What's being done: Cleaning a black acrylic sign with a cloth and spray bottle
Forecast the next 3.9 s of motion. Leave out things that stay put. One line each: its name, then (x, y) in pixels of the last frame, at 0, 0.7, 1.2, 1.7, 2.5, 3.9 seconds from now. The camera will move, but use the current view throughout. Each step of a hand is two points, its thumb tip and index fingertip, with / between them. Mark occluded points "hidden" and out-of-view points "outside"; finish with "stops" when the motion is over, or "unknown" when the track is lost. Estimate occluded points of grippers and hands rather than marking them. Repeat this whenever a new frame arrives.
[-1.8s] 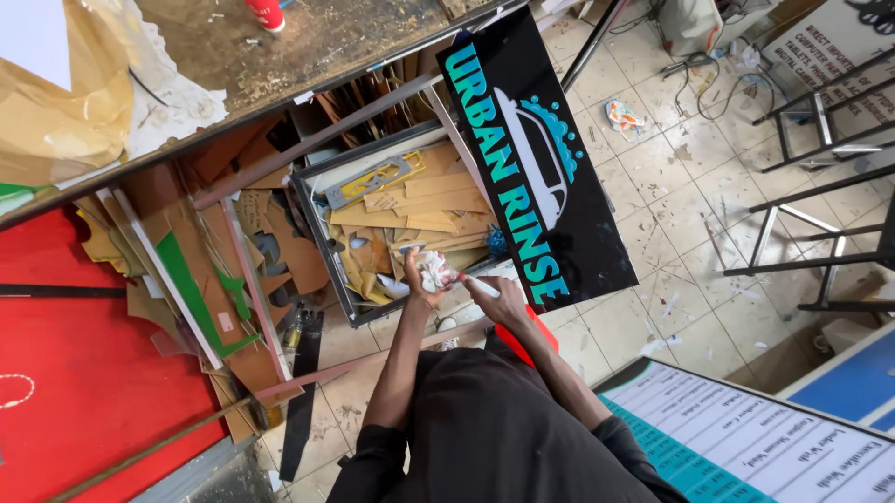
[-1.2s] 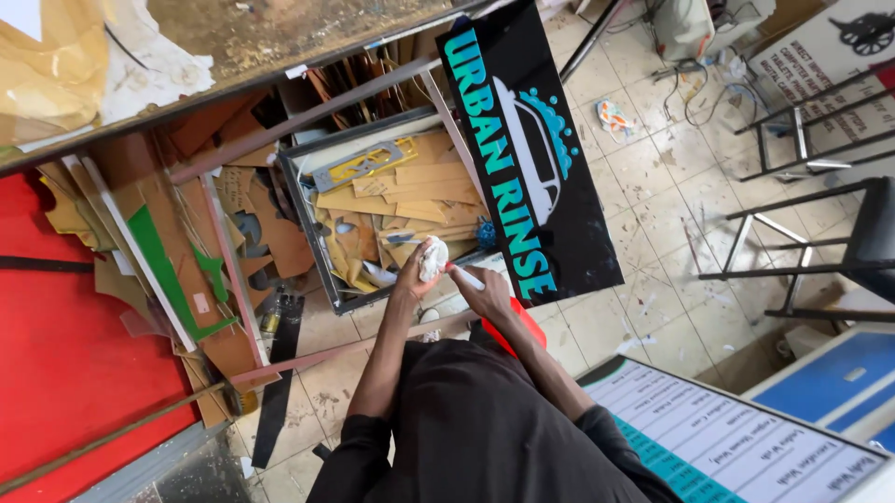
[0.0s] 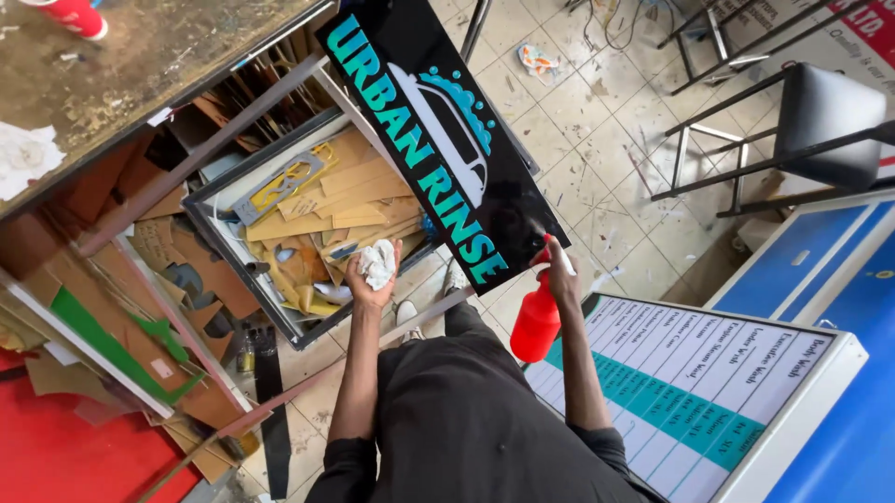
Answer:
red spray bottle: (537, 316) (531, 347) (523, 340) (527, 343) (520, 290) (502, 250)
white cloth: (376, 264) (385, 262) (387, 266) (450, 301) (446, 270) (412, 203)
left hand: (359, 247)/(379, 236) (364, 249)/(382, 241) (371, 253)/(390, 249) (449, 274)/(457, 281) (439, 249)/(447, 254) (389, 186)/(398, 185)
right hand: (547, 234)/(532, 258) (513, 271)/(508, 305) (487, 271)/(496, 302) (494, 264)/(495, 293) (463, 225)/(487, 228) (454, 171)/(463, 207)

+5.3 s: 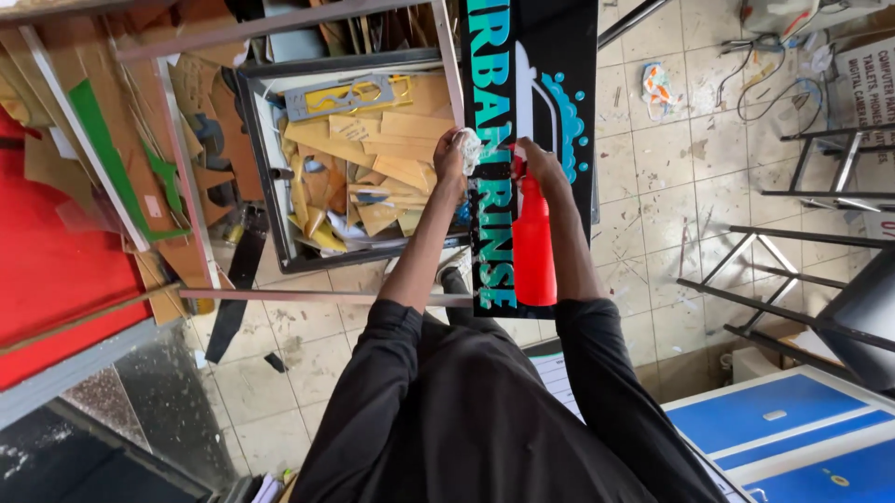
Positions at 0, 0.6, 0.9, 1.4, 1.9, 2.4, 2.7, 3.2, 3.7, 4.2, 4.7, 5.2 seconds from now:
red spray bottle: (533, 240) (533, 196) (526, 189) (522, 197) (521, 172) (521, 165) (511, 163) (528, 143) (550, 164) (541, 136) (539, 108) (525, 109)
white cloth: (468, 149) (475, 133) (475, 128) (481, 131) (477, 134) (477, 134) (473, 133) (473, 141) (456, 124) (490, 205) (483, 183) (483, 184)
left hand: (465, 124)/(456, 120) (493, 134)/(480, 102) (493, 132)/(481, 101) (496, 130)/(484, 99) (493, 134)/(481, 104) (491, 132)/(480, 102) (488, 132)/(477, 102) (485, 137)/(473, 106) (471, 126)/(458, 106) (511, 156)/(512, 146) (502, 132)/(507, 118) (487, 129)/(495, 123)
right hand: (516, 135)/(509, 160) (497, 93)/(503, 126) (486, 87)/(508, 114) (504, 84)/(506, 110) (500, 62)/(507, 90) (502, 56)/(501, 84) (478, 51)/(501, 80) (571, 51)/(580, 4) (594, 19)/(564, 32) (537, 10)/(526, 40) outside/(524, 18) outside/(526, 10)

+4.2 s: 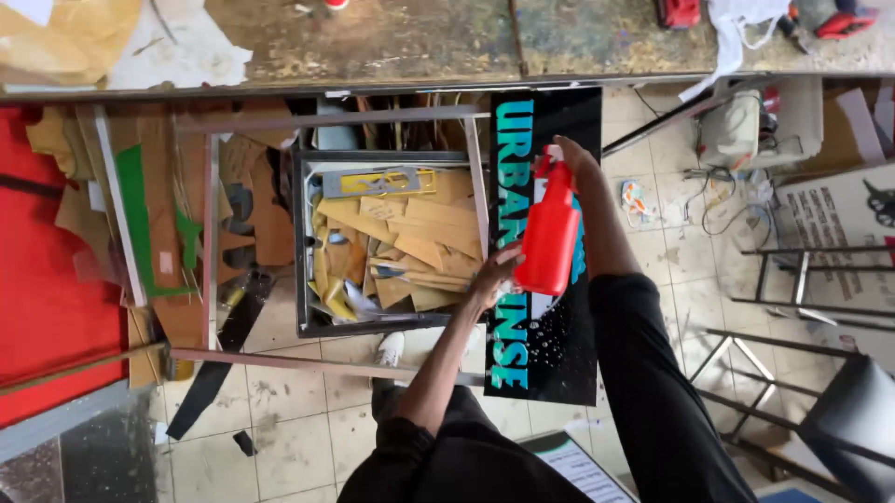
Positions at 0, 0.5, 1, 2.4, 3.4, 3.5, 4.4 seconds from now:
red spray bottle: (550, 231) (545, 208) (535, 206) (511, 185) (512, 109) (517, 57) (410, 38)
white cloth: (503, 286) (502, 266) (501, 267) (487, 244) (421, 285) (396, 300) (388, 283)
left hand: (526, 245)/(524, 237) (523, 224)/(524, 214) (509, 221)/(513, 216) (481, 199)/(487, 207) (416, 264)/(428, 257) (386, 283)/(404, 271) (377, 269)/(374, 262)
right hand: (549, 135)/(538, 155) (537, 124)/(535, 138) (537, 116)/(539, 133) (522, 100)/(516, 112) outside/(559, 11) outside (393, 301)/(399, 284)

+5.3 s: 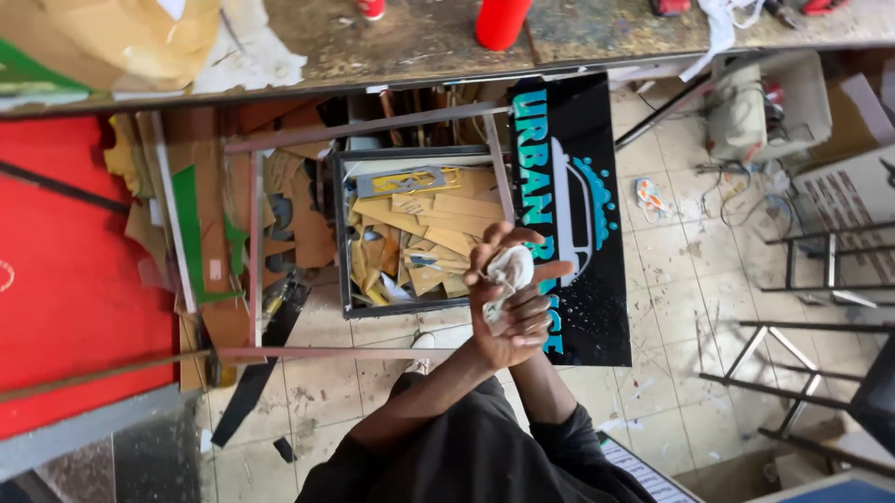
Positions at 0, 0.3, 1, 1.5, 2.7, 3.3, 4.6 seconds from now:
white cloth: (508, 275) (476, 290) (438, 281) (422, 278) (465, 275) (445, 284) (465, 324)
left hand: (497, 290)/(526, 253) (496, 270)/(478, 279) (427, 244)/(422, 244) (432, 282)/(410, 267) (476, 286)/(477, 284) (435, 262)/(432, 258) (455, 299)/(442, 293)
right hand: (509, 290)/(486, 274) (509, 187)/(503, 233) (383, 197)/(391, 224) (430, 270)/(431, 282) (494, 279)/(487, 282) (473, 306)/(468, 304) (495, 324)/(495, 321)

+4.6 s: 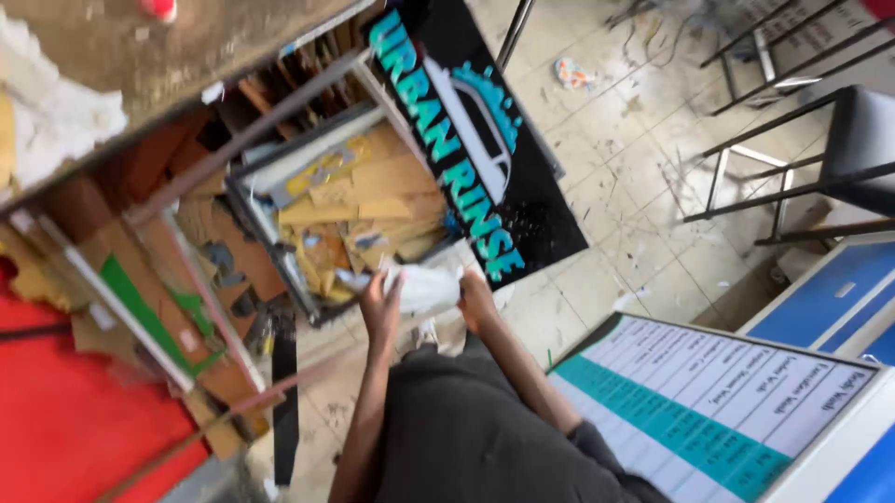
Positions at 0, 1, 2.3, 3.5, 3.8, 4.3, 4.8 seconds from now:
white cloth: (424, 286) (515, 155) (465, 96) (494, 132) (485, 165) (455, 141) (464, 165)
left hand: (400, 269)/(388, 268) (550, 158)/(538, 130) (478, 93)/(469, 73) (507, 135)/(491, 104) (470, 158)/(459, 139) (459, 166)/(461, 157) (489, 187)/(483, 164)
right hand: (454, 273)/(453, 271) (581, 195)/(575, 219) (586, 197)/(580, 228) (587, 192)/(580, 224) (587, 194)/(581, 227) (579, 203)/(576, 222) (586, 211)/(582, 220)

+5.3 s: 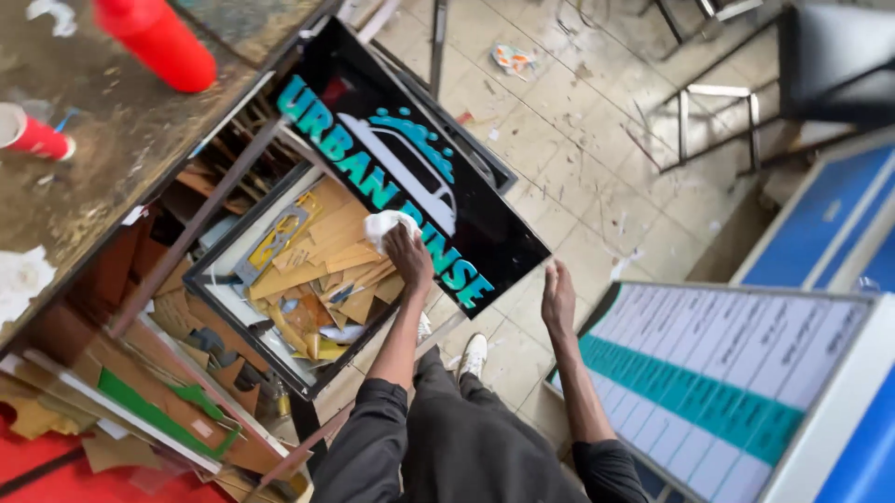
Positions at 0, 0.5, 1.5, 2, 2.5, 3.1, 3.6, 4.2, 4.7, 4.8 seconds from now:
white cloth: (390, 228) (417, 287) (427, 314) (438, 298) (454, 328) (445, 316) (441, 316) (455, 308) (449, 322) (450, 326)
left hand: (418, 231)/(402, 219) (438, 299)/(428, 286) (415, 293)/(415, 294) (429, 272)/(421, 256) (460, 309)/(451, 289) (449, 285)/(454, 270) (442, 280)/(450, 276) (455, 267)/(461, 260) (437, 293)/(436, 281) (443, 305)/(442, 295)
right hand: (550, 266)/(553, 260) (506, 341)/(503, 342) (424, 340)/(430, 325) (441, 319)/(449, 310) (453, 354)/(452, 348) (450, 333)/(449, 331) (448, 325)/(446, 320) (467, 325)/(463, 320) (466, 333)/(463, 330) (465, 338)/(462, 336)

